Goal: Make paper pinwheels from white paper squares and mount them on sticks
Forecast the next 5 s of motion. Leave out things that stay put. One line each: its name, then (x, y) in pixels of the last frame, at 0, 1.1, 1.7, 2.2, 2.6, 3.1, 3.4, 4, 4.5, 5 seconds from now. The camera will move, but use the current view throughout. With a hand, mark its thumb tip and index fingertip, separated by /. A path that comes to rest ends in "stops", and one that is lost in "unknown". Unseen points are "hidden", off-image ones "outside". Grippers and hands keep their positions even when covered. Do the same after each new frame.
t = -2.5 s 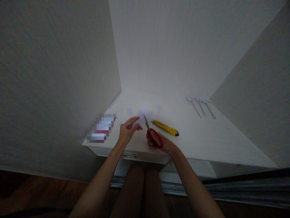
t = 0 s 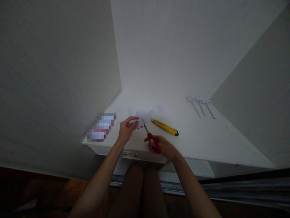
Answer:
red-handled scissors: (151, 137) (152, 135) (150, 132) (151, 132) (151, 133) (150, 134) (150, 134) (148, 133) (177, 121) (187, 130)
white paper square: (141, 118) (145, 121) (145, 123) (145, 124) (145, 125) (144, 126) (144, 127) (142, 127) (140, 123) (141, 125)
white paper offcut strip: hidden hidden hidden hidden hidden (150, 121) (150, 120) (150, 114) stops
left hand: (139, 123)/(138, 119) (141, 126)/(142, 119) (142, 127)/(143, 121) (143, 128)/(144, 122) (143, 128)/(145, 122) (143, 129)/(144, 122) (143, 129)/(144, 122) (143, 128)/(144, 122) (142, 127)/(140, 116) (140, 125)/(136, 115)
right hand: (148, 141)/(146, 144) (156, 134)/(146, 142) (152, 130)/(144, 137) (153, 130)/(144, 138) (150, 129)/(144, 139) (150, 130)/(146, 140) (149, 130)/(147, 140) (147, 130)/(145, 142) (175, 123)/(177, 126) (188, 130)/(189, 132)

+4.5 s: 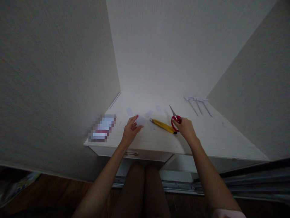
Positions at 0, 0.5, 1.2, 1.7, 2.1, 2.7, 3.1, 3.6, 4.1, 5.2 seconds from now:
red-handled scissors: (175, 119) (185, 127) (187, 128) stops
white paper square: (140, 122) (140, 124) (145, 120) (145, 123) (145, 122) (145, 122) (146, 123) (145, 123) (146, 124) (147, 125)
left hand: (142, 125)/(140, 115) (140, 124)/(136, 114) (145, 119)/(147, 121) (143, 118)/(146, 118) (140, 118)/(142, 121) (144, 124)/(145, 124) (144, 124)/(144, 121) (144, 123)/(143, 121) (145, 123)/(143, 123) (144, 124)/(144, 126)
right hand: (173, 120)/(176, 124) (186, 127)/(187, 129) (148, 120)/(146, 122) (150, 122)/(145, 119) (152, 122)/(145, 117) (147, 123)/(144, 121) (147, 122)/(147, 123) (147, 122)/(147, 123) (147, 122)/(147, 123) (150, 122)/(150, 126)

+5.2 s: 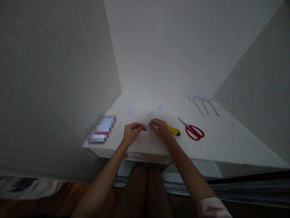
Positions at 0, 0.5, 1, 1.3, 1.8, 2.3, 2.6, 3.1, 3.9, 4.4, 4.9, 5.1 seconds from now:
white paper square: (147, 127) (146, 125) (147, 126) (146, 127) (146, 126) (147, 126) (145, 125) (145, 126) (145, 125) (148, 135) (153, 130) (153, 132)
left hand: (144, 125)/(145, 127) (143, 124)/(143, 125) (143, 124)/(143, 125) (143, 126)/(144, 128) (143, 125)/(143, 126) (143, 125)/(144, 126) (141, 124)/(142, 125) (141, 123)/(141, 125) (139, 126)/(139, 128) (150, 130)/(150, 134) (137, 122)/(139, 115) (150, 129)/(144, 114)
right hand: (150, 123)/(150, 127) (147, 124)/(147, 124) (149, 124)/(150, 122) (149, 126)/(150, 127) (148, 125)/(148, 128) (149, 123)/(149, 128) (147, 126)/(147, 131) (146, 129)/(150, 133) (150, 127)/(151, 132) (150, 133)/(152, 137) (157, 129)/(160, 135) (158, 130)/(160, 136)

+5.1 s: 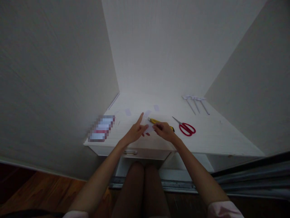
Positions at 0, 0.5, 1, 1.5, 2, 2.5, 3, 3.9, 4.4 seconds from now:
white paper square: (149, 128) (150, 129) (147, 128) (142, 126) (146, 128) (149, 131) (148, 132) (147, 125) (150, 125)
left hand: (147, 126)/(141, 113) (152, 129)/(149, 115) (148, 127)/(143, 114) (142, 124)/(139, 115) (145, 127)/(148, 125) (147, 131)/(148, 127) (147, 130)/(147, 128) (147, 128)/(146, 128) (150, 131)/(149, 127)
right hand: (154, 127)/(156, 132) (148, 125)/(150, 130) (146, 123)/(147, 126) (156, 123)/(155, 121) (150, 126)/(151, 132) (151, 126)/(149, 129) (149, 127)/(148, 130) (149, 126)/(149, 133) (151, 124)/(149, 129)

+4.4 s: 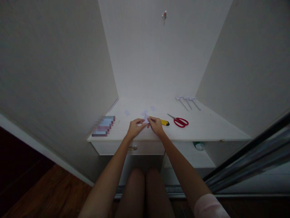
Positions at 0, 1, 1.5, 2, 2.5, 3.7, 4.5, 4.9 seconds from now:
red-handled scissors: (178, 121) (178, 121) (178, 121) (178, 121) (178, 121) (181, 116) (144, 120) (143, 119)
white paper square: (146, 119) (144, 119) (144, 119) (144, 121) (142, 118) (136, 118) (137, 103) (138, 104)
left hand: (146, 124)/(145, 121) (144, 122)/(146, 124) (144, 122)/(145, 122) (141, 121)/(142, 122) (138, 119)/(139, 117) (135, 121)/(135, 113) (136, 108)/(137, 100) (136, 107)/(138, 100)
right hand: (147, 118)/(146, 123) (145, 121)/(143, 122) (144, 120)/(145, 125) (146, 123)/(146, 122) (144, 122)/(146, 118) (182, 120)/(180, 118) (144, 122)/(139, 125) (145, 120)/(139, 124)

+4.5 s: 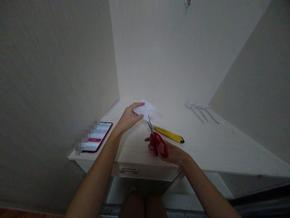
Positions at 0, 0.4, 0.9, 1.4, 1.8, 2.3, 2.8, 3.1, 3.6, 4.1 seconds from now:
right hand: (157, 143)/(147, 142) (159, 140)/(147, 141) (159, 140)/(149, 140) (164, 139)/(148, 140) (164, 140)/(148, 140) (158, 134)/(150, 141) (157, 134)/(151, 143) (156, 134)/(152, 144) (157, 134)/(153, 144) (157, 135)/(155, 145)

